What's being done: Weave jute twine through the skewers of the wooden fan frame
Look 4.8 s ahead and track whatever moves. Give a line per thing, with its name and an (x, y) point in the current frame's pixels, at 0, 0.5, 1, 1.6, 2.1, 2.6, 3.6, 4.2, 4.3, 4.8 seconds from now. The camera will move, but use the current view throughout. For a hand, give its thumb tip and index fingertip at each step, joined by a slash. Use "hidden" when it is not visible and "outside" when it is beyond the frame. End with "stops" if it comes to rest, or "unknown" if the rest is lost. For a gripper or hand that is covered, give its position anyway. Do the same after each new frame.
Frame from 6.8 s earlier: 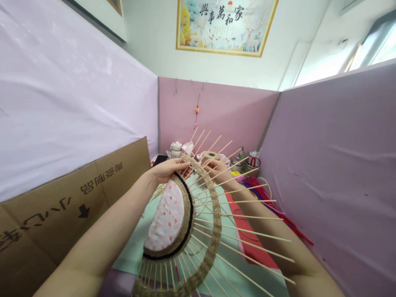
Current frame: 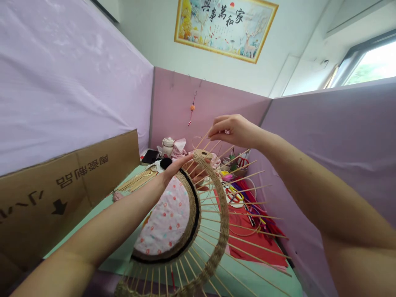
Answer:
semicircular skewer fan frame: (195, 223) (192, 223) (192, 222) (191, 224) (186, 222) (187, 224) (186, 227) (183, 222) stops
jute twine strand: (205, 138) (220, 135) (199, 166) (181, 189) (237, 145) (216, 145) (180, 146) (186, 154) (188, 155) (196, 160)
right hand: (209, 139)/(210, 140) (227, 136)/(227, 136) (203, 168)/(203, 172) (182, 199)/(181, 202) (243, 147)/(244, 146) unknown

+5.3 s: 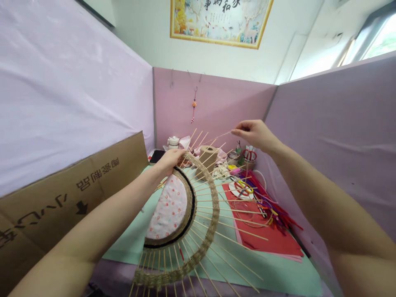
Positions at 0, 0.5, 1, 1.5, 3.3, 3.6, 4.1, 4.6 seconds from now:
pink hot glue gun: hidden hidden hidden hidden hidden (136, 167) (157, 153) (157, 152)
jute twine strand: (226, 134) (210, 115) (227, 126) (200, 143) (196, 148) (192, 144) stops
left hand: (187, 151)/(190, 156) (190, 147)/(191, 154) (186, 146)/(191, 148) (190, 152)/(196, 150) unknown
right hand: (230, 131)/(234, 135) (213, 110)/(216, 114) (231, 124)/(234, 128) (204, 143)/(203, 141) (197, 145)/(197, 147) (194, 141)/(194, 145) (192, 140)/(193, 143) (192, 139)/(193, 142)

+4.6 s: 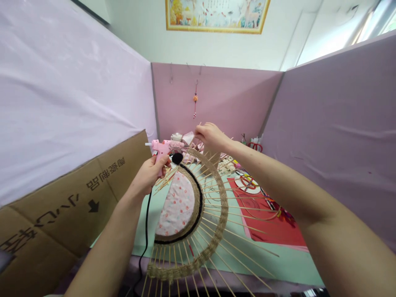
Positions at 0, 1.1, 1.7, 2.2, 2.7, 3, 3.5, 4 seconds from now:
pink hot glue gun: (161, 149) (161, 149) (158, 150) (143, 173) (127, 197) stops
jute twine strand: (194, 138) (194, 138) (194, 139) (196, 140) (196, 138) (199, 137) (190, 149) (201, 147)
left hand: (170, 154)/(169, 164) (169, 155)/(167, 164) (165, 158)/(161, 166) unknown
right hand: (195, 134)/(196, 138) (195, 134)/(196, 138) (196, 135)/(197, 138) (198, 137)/(199, 140) (197, 137)/(199, 140) (200, 136)/(201, 139) (194, 152)/(196, 157) (204, 146)/(203, 150)

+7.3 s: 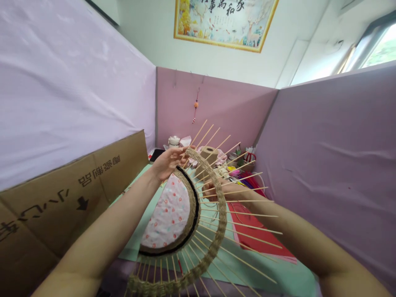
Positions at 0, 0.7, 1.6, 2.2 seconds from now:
jute twine strand: hidden (217, 169) (226, 151) (233, 143)
left hand: (182, 150)/(192, 146) (184, 151)/(184, 146) (184, 152)/(185, 145) (183, 151)/(185, 143)

